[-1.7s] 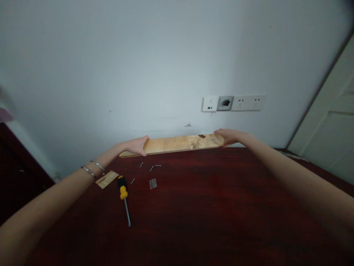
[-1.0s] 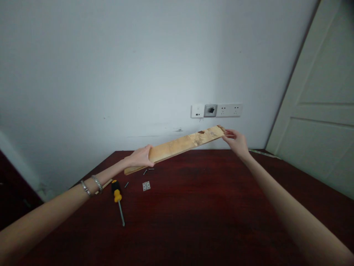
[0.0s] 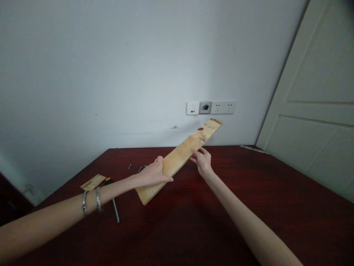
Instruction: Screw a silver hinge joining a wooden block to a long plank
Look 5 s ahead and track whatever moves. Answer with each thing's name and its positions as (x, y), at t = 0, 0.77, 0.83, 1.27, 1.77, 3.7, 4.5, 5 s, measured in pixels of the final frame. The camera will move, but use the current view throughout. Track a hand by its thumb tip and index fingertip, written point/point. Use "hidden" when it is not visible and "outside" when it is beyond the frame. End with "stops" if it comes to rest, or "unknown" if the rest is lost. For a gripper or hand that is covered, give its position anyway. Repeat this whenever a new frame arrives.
long wooden plank: (178, 157) (192, 174) (193, 177) (200, 183) (202, 188) (208, 192) (209, 195) (209, 196)
left hand: (173, 182)/(166, 163) (191, 181)/(188, 181) (192, 180)/(189, 181) (197, 181)/(193, 185) (196, 184)/(195, 187) (204, 210)/(227, 208) (204, 212)/(225, 219) (204, 214)/(225, 212)
right hand: (192, 149)/(196, 147) (195, 146)/(193, 145) (193, 147)/(192, 148) (181, 143)/(189, 143) (181, 146)/(187, 143) unknown

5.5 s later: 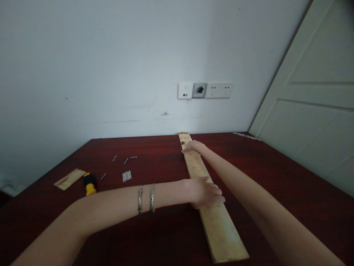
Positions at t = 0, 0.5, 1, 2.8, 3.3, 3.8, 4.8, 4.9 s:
small wooden block: (70, 179) (70, 179) (70, 179) (70, 179) (70, 179) (72, 180) (89, 157) (99, 156)
left hand: (201, 206)/(221, 204) (203, 204)/(220, 206) (205, 203)/(218, 206) (151, 147)/(158, 151) (69, 175)/(66, 173) (70, 191)/(64, 186) (79, 168)/(82, 163) unknown
right hand: (181, 153)/(189, 145) (181, 153)/(188, 147) (181, 152)/(188, 147) (162, 150)/(163, 146) (104, 173)/(107, 170) (114, 167)/(115, 166) (160, 147)/(160, 145) (160, 147)/(160, 142)

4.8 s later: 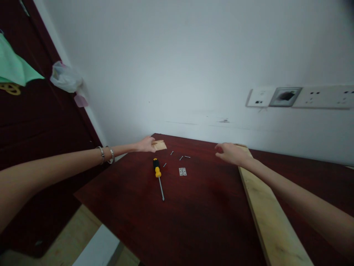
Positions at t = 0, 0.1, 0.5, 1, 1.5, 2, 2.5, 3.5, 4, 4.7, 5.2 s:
small wooden block: (159, 146) (166, 147) (205, 158) (222, 169) (222, 170) (223, 178) stops
right hand: (217, 153)/(216, 151) (218, 153)/(217, 148) (219, 174)/(216, 146) (235, 185)/(230, 163) (245, 192)/(241, 155) (269, 207)/(268, 178) (266, 212)/(262, 184) (265, 210)/(262, 184) (271, 202)/(270, 179) (216, 180)/(211, 169) (209, 178)/(202, 171)

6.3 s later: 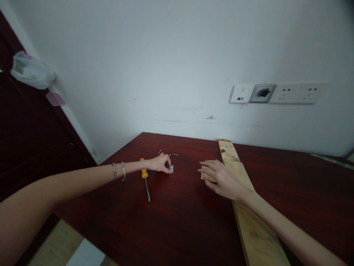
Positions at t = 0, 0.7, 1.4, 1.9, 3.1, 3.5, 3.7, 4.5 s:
silver hinge: (171, 169) (181, 164) (227, 151) (229, 159) (235, 158) (231, 157) stops
left hand: (170, 174)/(169, 166) (180, 169)/(181, 160) (223, 159)/(227, 147) (226, 166)/(230, 155) (231, 155)/(228, 155) (229, 157)/(226, 158) (227, 154)/(225, 156) (226, 154)/(226, 156)
right hand: (206, 178)/(198, 172) (216, 172)/(209, 165) (234, 154)/(229, 147) (233, 159)/(227, 156) (237, 157)/(233, 153) (235, 157)/(231, 152) (235, 160)/(231, 154) (234, 165)/(232, 148)

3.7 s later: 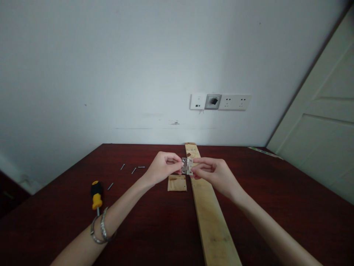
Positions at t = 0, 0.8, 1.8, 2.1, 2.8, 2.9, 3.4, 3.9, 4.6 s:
left hand: (185, 165)/(183, 167) (184, 166)/(184, 167) (185, 166)/(185, 167) (187, 165)/(188, 168) (192, 167)/(191, 169) (193, 168)/(192, 170) (192, 172)/(195, 168) (191, 168)/(191, 166) (190, 169)/(190, 169)
right hand: (191, 170)/(189, 164) (191, 176)/(189, 158) (191, 178)/(186, 157) (190, 178)/(186, 159) (192, 179)/(189, 158) (191, 180)/(189, 160) (192, 175)/(189, 159) (191, 177)/(190, 158) (191, 175)/(188, 162)

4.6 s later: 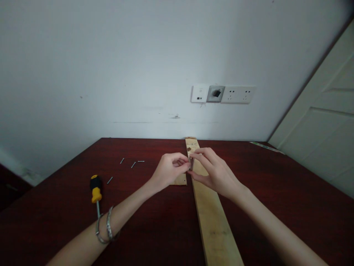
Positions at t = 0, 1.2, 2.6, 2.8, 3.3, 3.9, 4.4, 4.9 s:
left hand: (191, 165)/(192, 165) (192, 162)/(195, 163) (193, 168)/(191, 166) (193, 170)/(190, 168) (191, 163)/(187, 162) (190, 163)/(188, 163) (190, 175)/(193, 153) (189, 172)/(193, 156)

